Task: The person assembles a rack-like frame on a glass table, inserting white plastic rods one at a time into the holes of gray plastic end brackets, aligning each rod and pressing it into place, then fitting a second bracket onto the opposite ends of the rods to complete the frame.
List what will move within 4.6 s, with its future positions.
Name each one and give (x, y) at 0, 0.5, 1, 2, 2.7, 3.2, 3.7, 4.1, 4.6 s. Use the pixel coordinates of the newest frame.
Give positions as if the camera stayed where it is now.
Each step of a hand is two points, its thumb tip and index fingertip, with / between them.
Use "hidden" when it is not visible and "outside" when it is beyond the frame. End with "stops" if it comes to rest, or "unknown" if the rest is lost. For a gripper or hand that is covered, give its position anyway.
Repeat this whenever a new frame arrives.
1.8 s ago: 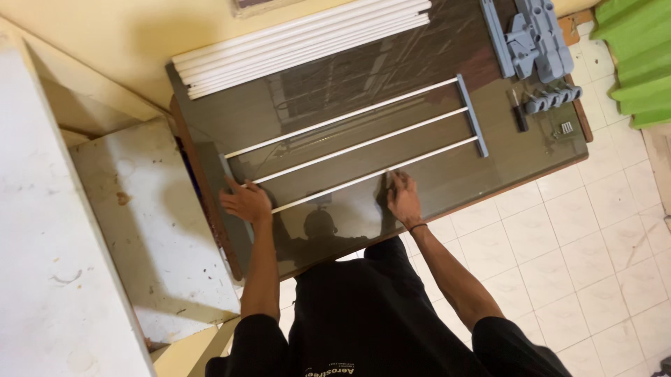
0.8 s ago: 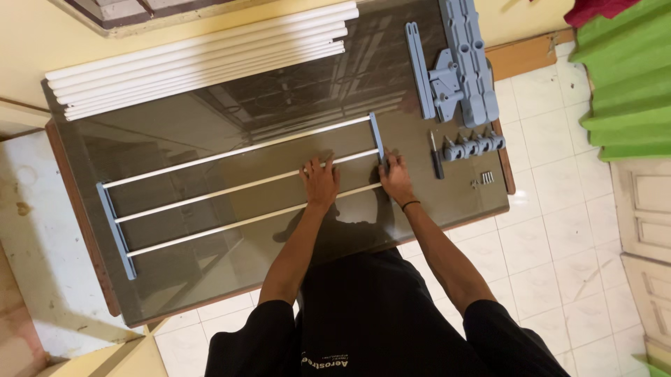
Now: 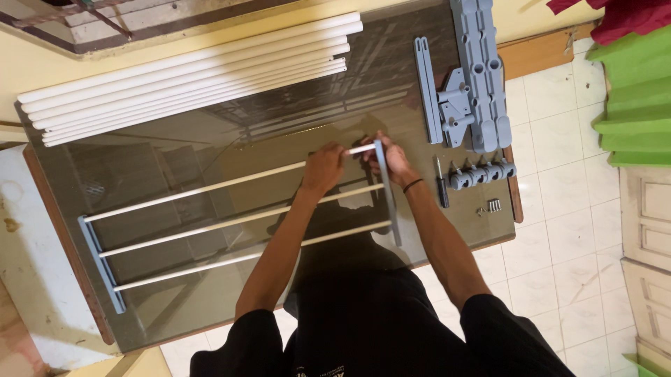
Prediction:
left hand: (345, 151)/(341, 154) (351, 163)/(350, 161) (367, 168)/(356, 154) (343, 199)/(328, 171) (327, 215)/(313, 191) (327, 213)/(317, 194) (324, 211)/(318, 195) (322, 205)/(318, 192) (377, 220)/(373, 211)
right hand: (383, 133)/(366, 146) (378, 143)/(377, 157) (371, 143)/(364, 156) (380, 208)/(382, 189) (381, 208)/(383, 189) (379, 205)/(379, 186) (385, 211)/(387, 196) (395, 226)/(395, 217) (387, 227)/(393, 216)

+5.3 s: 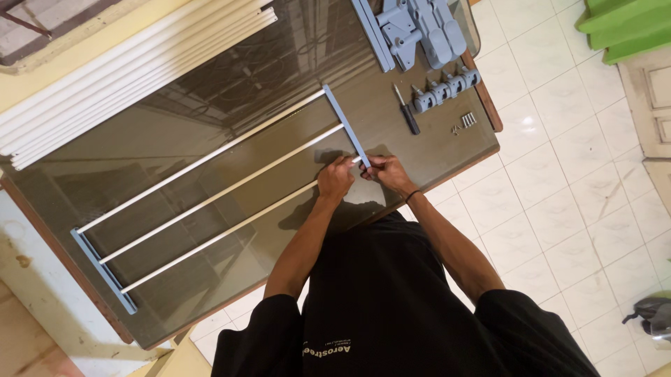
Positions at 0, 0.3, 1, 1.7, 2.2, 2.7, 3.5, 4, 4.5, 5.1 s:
black-handled screwdriver: (407, 110) (407, 110) (407, 110) (407, 110) (407, 110) (407, 110) (405, 109) (401, 122) (394, 141) (381, 154)
small metal screw: hidden hidden hidden (457, 134) (395, 165) (367, 169) hidden hidden hidden (360, 157)
left hand: (347, 167)/(351, 161) (347, 166)/(351, 162) (353, 163)/(351, 161) (354, 165)/(350, 159) (359, 170)/(357, 158) (366, 173)/(367, 168) (359, 157)/(361, 152) stops
right hand: (370, 170)/(362, 159) (369, 170)/(362, 158) (387, 165)/(384, 160) (457, 138)/(459, 136) (397, 163)/(397, 162) (372, 171)/(369, 171) (412, 137)/(414, 118) (412, 148)/(412, 131) (403, 158)/(406, 150) (380, 158)/(382, 147)

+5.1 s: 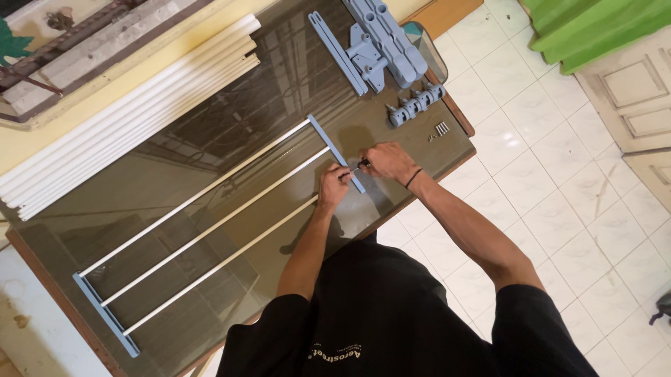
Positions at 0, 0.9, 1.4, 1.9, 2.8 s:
black-handled screwdriver: (364, 163) (361, 165) (359, 160) (366, 149) hidden
left hand: (349, 173)/(349, 169) (347, 172)/(351, 167) (348, 182)/(353, 164) (356, 164)/(360, 152) (358, 169)/(365, 157)
right hand: (364, 167)/(365, 158) (363, 168)/(366, 162) (362, 164)/(368, 158) (367, 154)/(375, 147) (372, 157)/(378, 154)

